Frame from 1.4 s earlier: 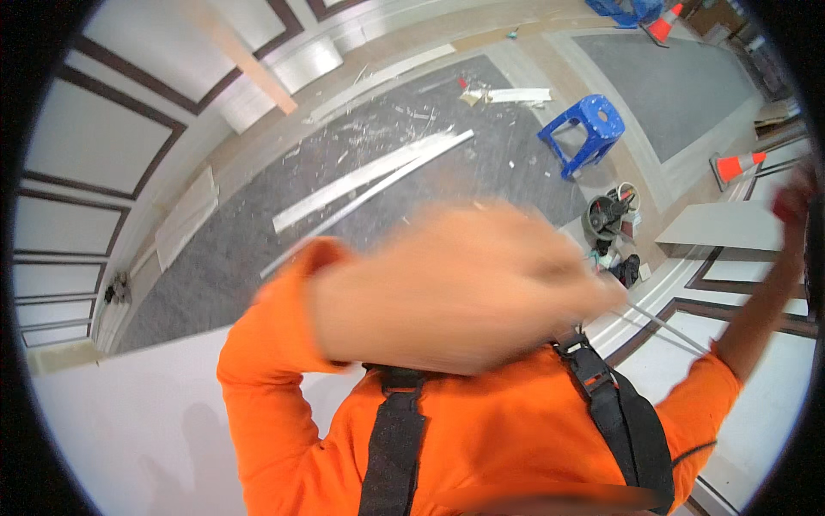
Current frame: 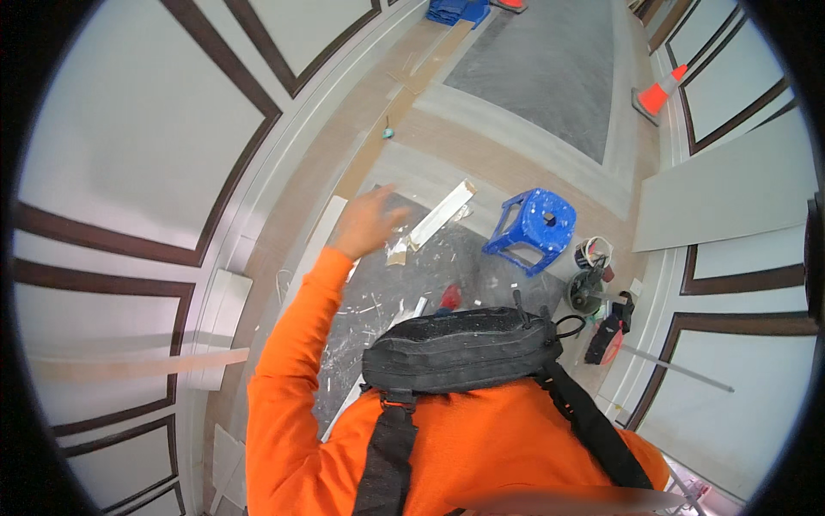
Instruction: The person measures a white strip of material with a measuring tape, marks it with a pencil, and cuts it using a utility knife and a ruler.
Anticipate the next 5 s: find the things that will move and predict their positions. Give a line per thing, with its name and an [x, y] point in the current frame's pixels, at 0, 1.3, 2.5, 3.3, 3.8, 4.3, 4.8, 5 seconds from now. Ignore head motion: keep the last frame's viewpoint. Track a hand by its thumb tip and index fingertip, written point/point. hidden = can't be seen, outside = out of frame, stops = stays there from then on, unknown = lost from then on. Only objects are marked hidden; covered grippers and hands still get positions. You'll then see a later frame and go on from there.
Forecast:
teal and pink tape measure: [388, 133] [388, 133] hidden [408, 163] [389, 199] [380, 268] hidden hidden
short white board: hidden [386, 71] [383, 77] [356, 180] [338, 239] [300, 326] [344, 374] [359, 379]
red utility knife: [368, 239] [368, 239] [368, 239] [387, 138] [360, 180] [297, 260] [339, 321] [356, 326]
left hand: [405, 214]/[392, 188] [386, 142]/[385, 147] [475, 163]/[483, 172] [394, 177]/[395, 176] [379, 226]/[378, 214] [373, 279]/[381, 282] [376, 331]/[379, 345] [366, 362]/[372, 359]
right hand: [529, 336]/[526, 341] [412, 78]/[415, 75] [400, 84]/[405, 84] [371, 148]/[370, 151] [346, 198]/[345, 200] [300, 292]/[299, 294] [346, 352]/[345, 351] [359, 355]/[361, 355]

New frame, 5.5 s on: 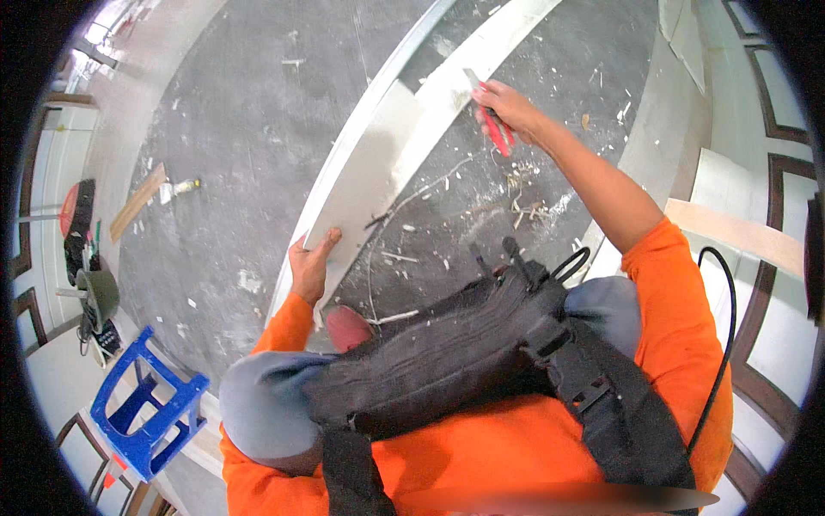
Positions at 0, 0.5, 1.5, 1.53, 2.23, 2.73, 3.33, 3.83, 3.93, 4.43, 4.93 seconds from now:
short white board: [365, 181] [401, 166] [393, 180] [393, 179] [405, 162] [404, 159] [399, 154] [396, 150] [435, 140] [383, 142] [400, 158]
red utility knife: [492, 124] [489, 128] [459, 176] [463, 174] [465, 178] [469, 158] [397, 173] [452, 98] [523, 77] [438, 101] [488, 119]
left hand: [333, 233]/[332, 222] [356, 233]/[352, 221] [357, 231]/[354, 218] [359, 230]/[356, 217] [370, 213]/[364, 201] [371, 212]/[368, 203] [365, 208]/[360, 202] [349, 209]/[344, 203] [352, 210]/[350, 203] [319, 217]/[324, 201] [321, 223]/[332, 203]
right hand: [476, 93]/[475, 97] [457, 100]/[462, 109] [419, 163]/[423, 167] [426, 155]/[429, 159] [415, 172]/[420, 173] [407, 165]/[415, 164] [396, 184]/[394, 174] [455, 109]/[455, 101] [486, 85]/[490, 82] [434, 62]/[436, 94] [468, 90]/[464, 92]

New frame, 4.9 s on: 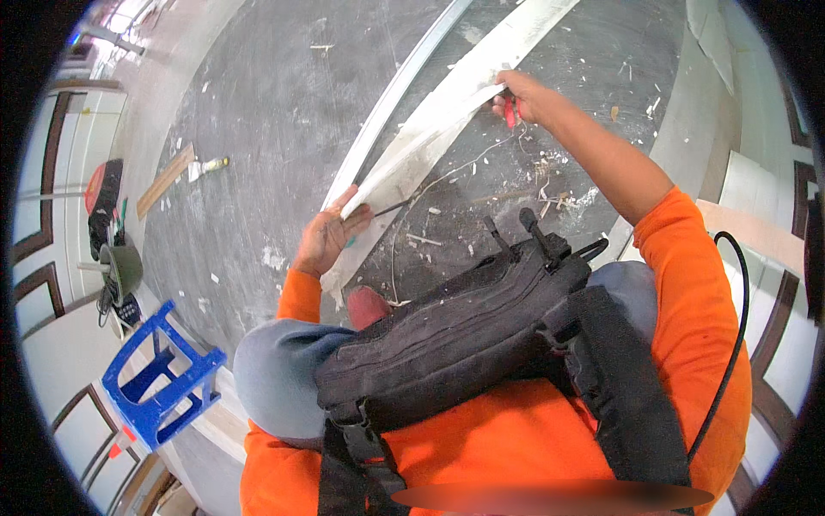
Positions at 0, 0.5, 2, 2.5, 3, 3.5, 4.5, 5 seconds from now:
short white board: [419, 144] [417, 128] [418, 132] [403, 136] [413, 134] [413, 134] [404, 139] [405, 136]
red utility knife: [511, 110] [506, 103] [499, 102] [462, 130] [482, 131] [481, 145] [422, 205] [424, 184]
left hand: [339, 207]/[352, 189] [379, 200]/[369, 192] [376, 189]/[376, 182] [372, 192]/[370, 181] [379, 188]/[376, 179] stops
right hand: [485, 77]/[482, 80] [494, 67]/[491, 76] [486, 65]/[491, 77] [462, 88]/[463, 94] [460, 98]/[466, 109] [462, 101]/[467, 105] [405, 166]/[413, 167] [406, 153]/[415, 161]

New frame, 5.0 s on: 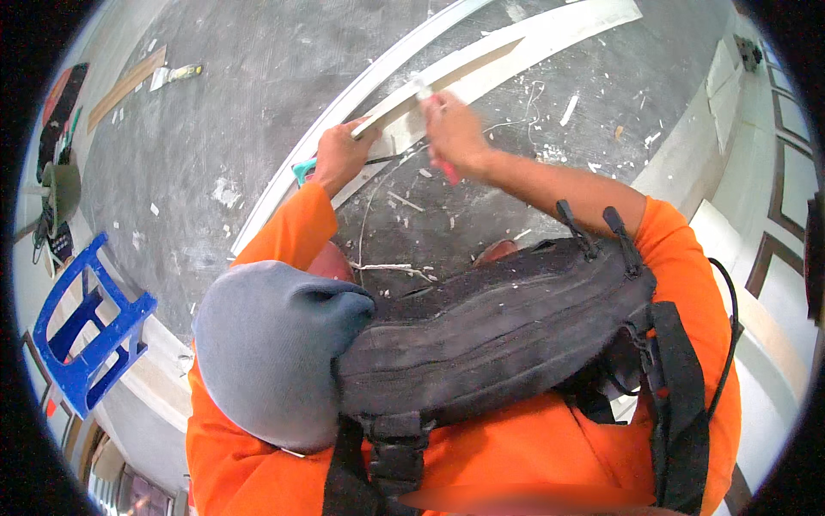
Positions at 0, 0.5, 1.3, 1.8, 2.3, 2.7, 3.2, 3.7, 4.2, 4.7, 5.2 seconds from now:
teal and pink tape measure: [304, 170] [304, 170] [304, 170] [304, 170] [305, 120] [391, 112] [498, 116] [550, 155] [559, 130] [576, 31] [484, 24]
short white board: [436, 84] [451, 82] [451, 82] [432, 95] [432, 95] [432, 95] [432, 95] [470, 68] [432, 83] [376, 30] outside
red utility knife: [440, 142] [480, 116] [525, 90] [580, 112] [558, 142] stops
left hand: [376, 131]/[372, 121] [380, 130]/[376, 123] [371, 133]/[368, 122] [365, 175]/[355, 122] [319, 127]/[313, 112] outside [502, 93]/[476, 86] [448, 101]/[424, 54] [439, 68]/[426, 74] outside/[372, 8] outside
right hand: [421, 103]/[424, 114] [456, 81]/[461, 89] [506, 59]/[505, 66] [565, 89]/[564, 91] [488, 78]/[486, 52] outside [477, 117]/[497, 80] [535, 150]/[542, 140] [557, 106]/[546, 99] [547, 12]/[538, 3] outside

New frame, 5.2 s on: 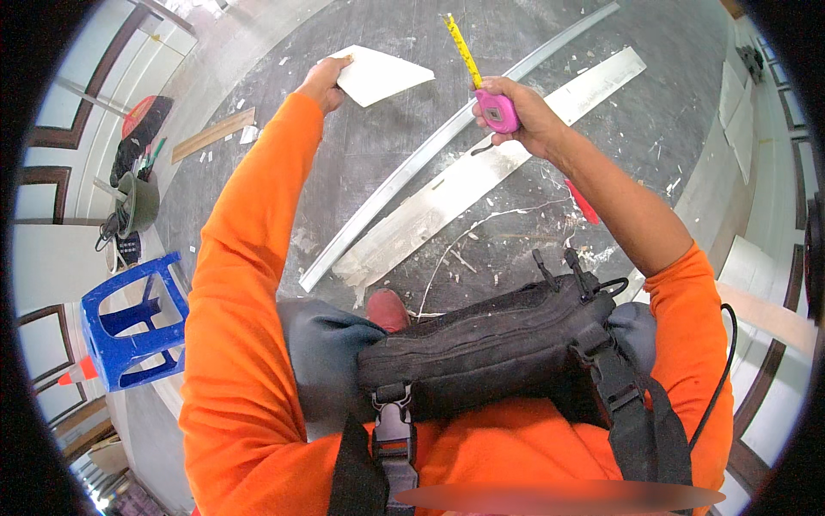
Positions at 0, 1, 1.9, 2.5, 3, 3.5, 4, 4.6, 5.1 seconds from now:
teal and pink tape measure: [498, 111] [527, 48] [539, 56] [493, 115] [486, 115] [495, 114] [533, 214] [418, 199] [437, 197]
short white board: [378, 75] [434, 108] [441, 113] [408, 87] [404, 89] [406, 94] [468, 188] [466, 186] [493, 149]
left hand: [350, 54]/[355, 57] [438, 93]/[433, 93] [442, 97]/[438, 98] [391, 49]/[393, 59] [389, 45]/[392, 56] [405, 60]/[402, 70] [482, 170]/[477, 148] [442, 186]/[430, 191] [457, 185]/[446, 194]
right hand: [488, 83]/[477, 91] [512, 54]/[514, 38] [520, 59]/[525, 39] [482, 123]/[476, 98] [477, 124]/[466, 100] [479, 123]/[473, 96] [544, 193]/[527, 200] [479, 194]/[465, 169] [509, 151]/[493, 127]

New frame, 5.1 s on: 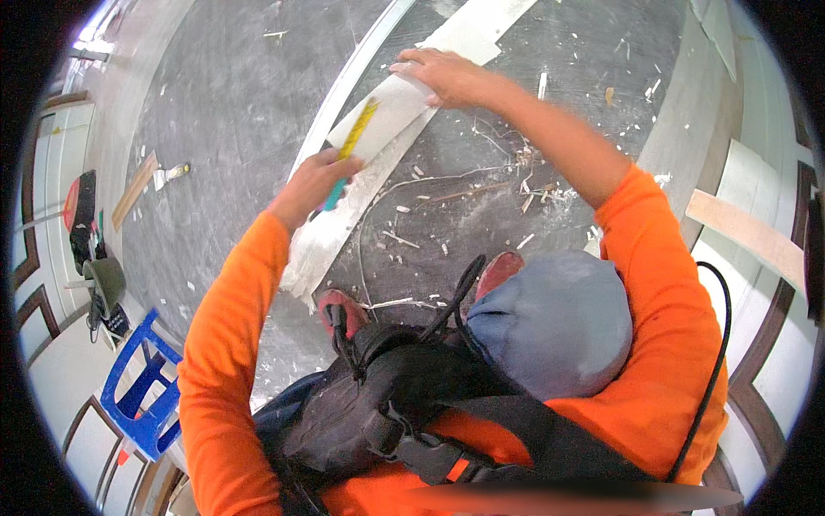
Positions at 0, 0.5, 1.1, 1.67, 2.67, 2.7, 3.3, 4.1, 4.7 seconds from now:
teal and pink tape measure: [333, 195] [315, 176] [324, 187] [335, 189] [342, 184] [344, 183] [334, 186] [358, 186] hidden
red utility knife: [531, 130] [531, 130] [531, 130] [464, 105] [450, 100] [453, 100] [457, 117] [461, 110] [470, 124]
left hand: [358, 164]/[352, 177] [343, 134]/[334, 158] [335, 147]/[332, 158] [343, 155]/[338, 163] [351, 153]/[340, 162] [352, 152]/[342, 162] [353, 156]/[346, 163] [367, 157]/[352, 151] [406, 146]/[393, 110]
right hand: [424, 91]/[393, 70] [466, 16]/[469, 11] [494, 55]/[501, 46] [456, 104]/[457, 89] [418, 82]/[422, 78] [420, 82]/[424, 77] [422, 95]/[427, 95] [420, 99]/[432, 100] [416, 104]/[425, 103]

